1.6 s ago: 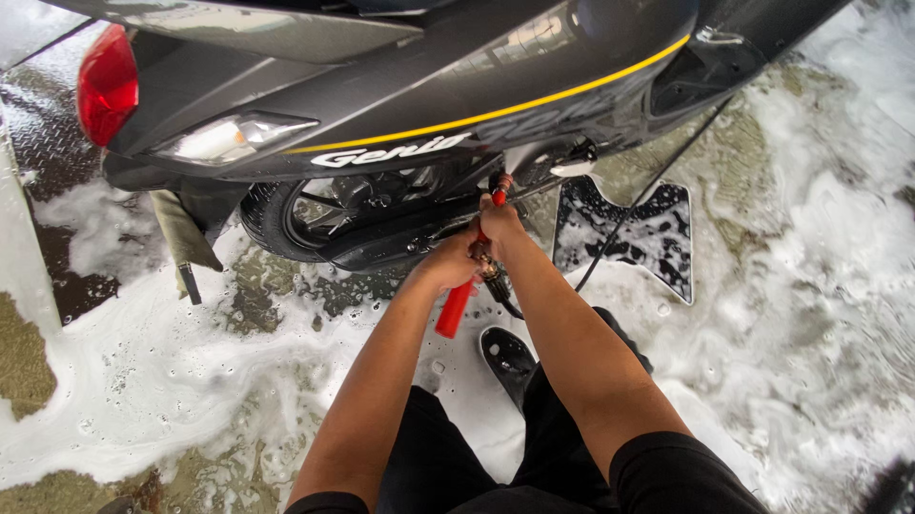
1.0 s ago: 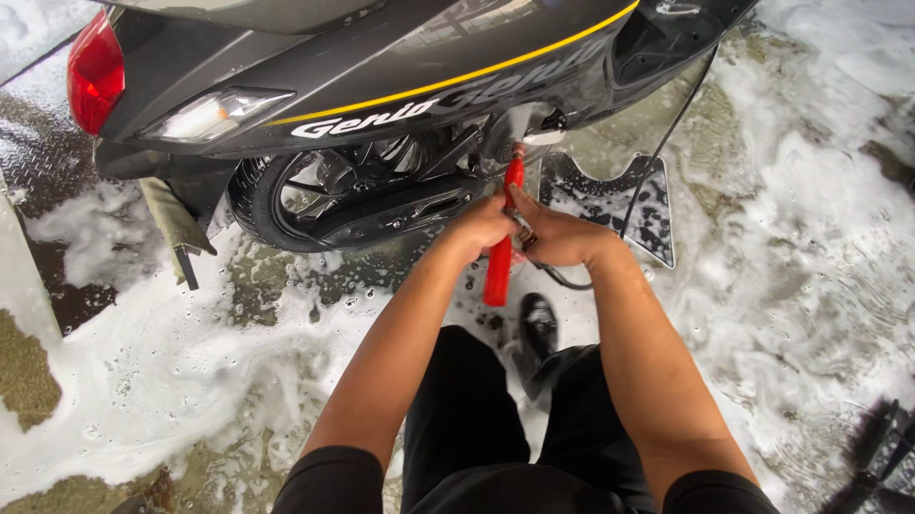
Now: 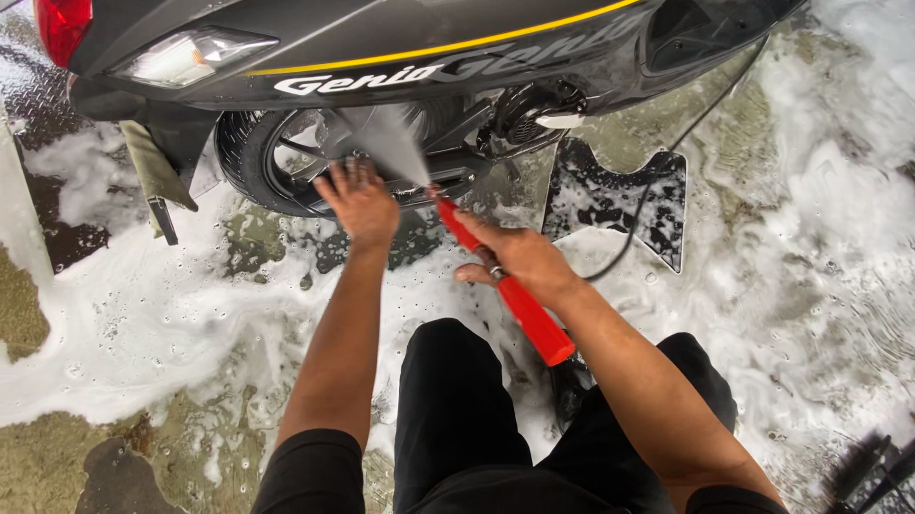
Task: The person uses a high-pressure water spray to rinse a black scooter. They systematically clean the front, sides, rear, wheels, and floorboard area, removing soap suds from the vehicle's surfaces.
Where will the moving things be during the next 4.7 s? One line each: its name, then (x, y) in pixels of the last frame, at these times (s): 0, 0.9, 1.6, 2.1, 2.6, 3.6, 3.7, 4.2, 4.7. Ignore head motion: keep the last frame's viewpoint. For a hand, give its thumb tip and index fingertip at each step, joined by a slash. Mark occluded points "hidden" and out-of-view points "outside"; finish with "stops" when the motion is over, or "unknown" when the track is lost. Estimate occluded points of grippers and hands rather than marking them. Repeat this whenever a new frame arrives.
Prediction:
red pressure spray gun with hose: (496, 271) (466, 285) (462, 251) (453, 241) (466, 236) (462, 231) (459, 230) (460, 231) (455, 242)
left hand: (380, 176)/(364, 155) (347, 201)/(376, 178) (338, 164)/(319, 149) (333, 145)/(284, 106) (334, 132)/(285, 98) (356, 133)/(311, 105) (362, 126)/(326, 103) (301, 114)/(249, 107) (295, 44)/(328, 10)
right hand: (457, 279)/(460, 207) (437, 288)/(444, 231) (435, 237)/(447, 173) (423, 235)/(434, 169) (443, 225)/(467, 176) (438, 221)/(462, 167) (437, 220)/(462, 164) (427, 230)/(449, 165) (432, 230)/(458, 175)

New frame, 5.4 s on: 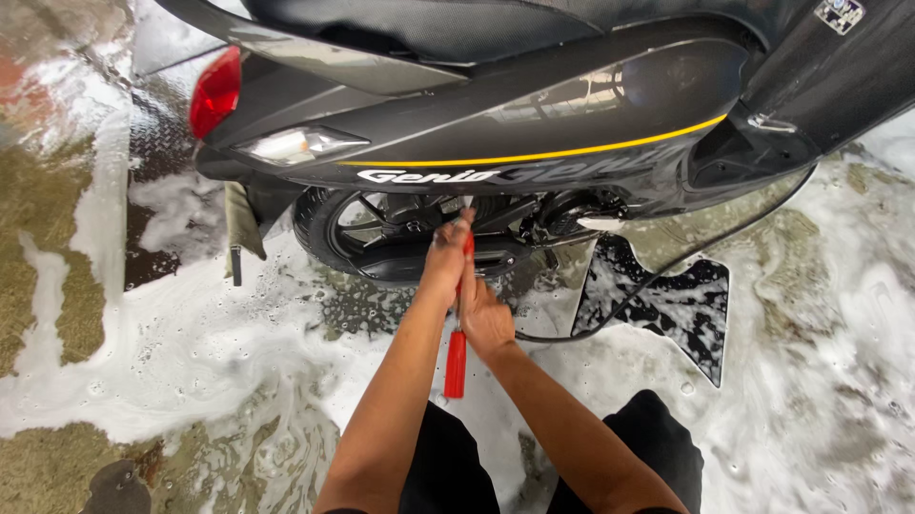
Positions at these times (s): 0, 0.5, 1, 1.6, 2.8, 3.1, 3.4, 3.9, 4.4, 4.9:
red pressure spray gun with hose: (462, 303) (459, 297) (482, 280) (466, 274) (472, 281) (468, 285) (457, 290) (451, 285) (437, 284) (421, 293)
left hand: (465, 225)/(469, 231) (473, 243)/(473, 246) (502, 243)/(493, 232) (383, 194)/(398, 176) (316, 184)/(345, 158) (302, 190)/(321, 160) (307, 194)/(326, 165) (289, 217)/(301, 179) (275, 238)/(282, 193) (264, 256)/(264, 217)
right hand: (458, 299)/(473, 260) (461, 311)/(477, 257) (477, 263)/(478, 261) (469, 234)/(475, 232) (453, 268)/(459, 226) (450, 267)/(459, 223) (444, 274)/(451, 222) (434, 281)/(435, 243) (421, 280)/(425, 241) (415, 298)/(409, 258)

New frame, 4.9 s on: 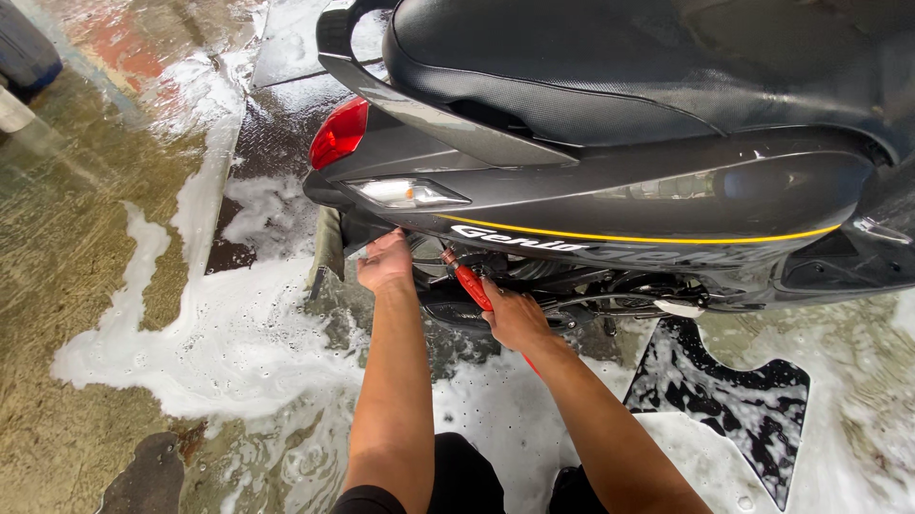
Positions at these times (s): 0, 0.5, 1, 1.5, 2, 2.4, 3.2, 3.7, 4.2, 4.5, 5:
red pressure spray gun with hose: (495, 311) (491, 317) (519, 334) (593, 350) (683, 454) (729, 467) (796, 426) (911, 455) (810, 472) (710, 489) (720, 498)
left hand: (357, 254)/(365, 221) (368, 283)/(376, 247) (425, 199)/(454, 179) (544, 202)/(579, 191) (621, 339)/(623, 323) (694, 457)/(722, 427) (820, 495)/(857, 453) outside (689, 373)/(687, 368) (641, 370)/(634, 368) (648, 383)/(629, 379)
right hand: (488, 314)/(488, 277) (484, 320)/(482, 280) (507, 305)/(529, 277) (606, 314)/(612, 319) (685, 419)/(696, 431) (744, 427)/(726, 437) (800, 398)/(805, 378) (877, 412)/outside (796, 452)/(821, 428) (699, 473)/(722, 444) (711, 480)/(731, 463)

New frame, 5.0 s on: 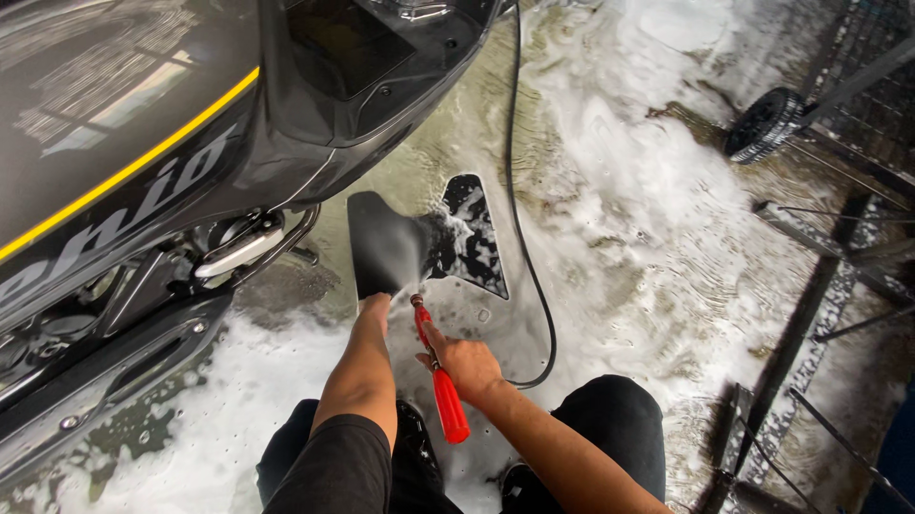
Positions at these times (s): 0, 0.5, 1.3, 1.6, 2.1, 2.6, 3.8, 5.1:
red pressure spray gun with hose: (436, 361) (477, 328) (463, 338) (492, 312) (498, 298) (514, 290) (430, 321) (415, 316)
black scooter floor mat: (425, 246) (429, 240) (448, 242) (465, 227) (473, 203) (482, 206) (361, 180) (367, 188)
left hand: (388, 285)/(379, 291) (387, 277)/(373, 281) (417, 246)/(415, 239) (431, 208)/(432, 198) (453, 221)/(463, 211) (472, 182)/(474, 172) (316, 158)/(318, 160) (304, 144)/(315, 143)
right hand: (418, 357)/(430, 323) (468, 317)/(483, 294) (447, 328)/(456, 299) (475, 312)/(481, 279) (476, 290)/(493, 261) (489, 280)/(508, 247) (396, 316)/(403, 267) (391, 306)/(398, 264)

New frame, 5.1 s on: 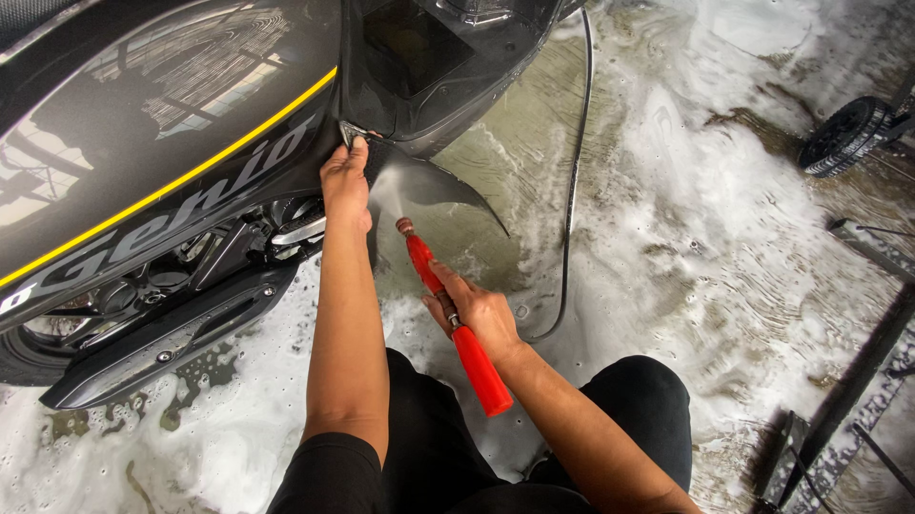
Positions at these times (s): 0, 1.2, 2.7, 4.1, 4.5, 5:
red pressure spray gun with hose: (450, 313) (481, 290) (493, 288) (527, 285) (549, 263) (550, 247)
black scooter floor mat: (415, 186) (385, 176) (382, 174) (428, 228) (451, 247) (456, 249)
left hand: (360, 139)/(369, 138) (320, 132)/(330, 126) (320, 133)/(330, 126) (416, 189)/(420, 189) (424, 185)/(432, 189) (398, 168)/(408, 172)
right hand: (428, 301)/(438, 262) (453, 275)/(467, 240) (459, 279)/(462, 237) (490, 281)/(490, 239) (526, 241)/(540, 216) (526, 225)/(541, 201)

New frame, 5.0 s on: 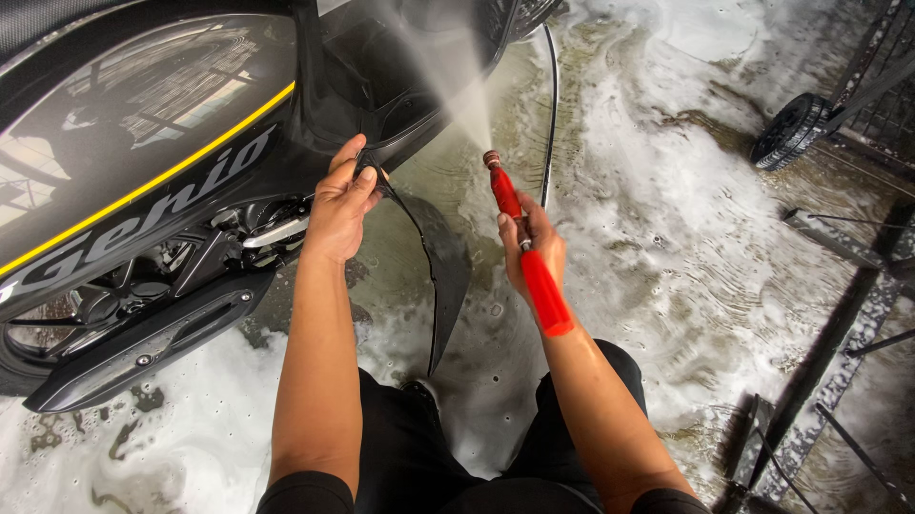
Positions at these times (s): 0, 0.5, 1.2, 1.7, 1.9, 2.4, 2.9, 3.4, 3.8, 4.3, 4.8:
red pressure spray gun with hose: (525, 240) (573, 221) (560, 225) (557, 203) (530, 185) (509, 178) (523, 177) (561, 143) (555, 133) (543, 116) (554, 124)
black scooter floor mat: (433, 246) (419, 206) (465, 178) (447, 46) (393, 21) (432, 89) (437, 67) outside (431, 68) (396, 67) outside
left hand: (372, 169)/(382, 173) (363, 149)/(376, 150) (410, 80)/(412, 66) outside (369, 39)/(363, 17) (414, 102)/(406, 101) (371, 12)/(376, 4) outside (372, 10)/(367, 15) (349, 90)/(354, 94) (504, 26)/outside
right hand: (500, 219)/(514, 196) (556, 188)/(577, 167) (533, 210)/(547, 185) (529, 171)/(545, 148) (503, 158)/(518, 134) (489, 161)/(507, 140) (502, 156)/(518, 134) (530, 125)/(544, 100) (534, 122)/(541, 97) (522, 115)/(523, 93) (535, 111)/(545, 88)

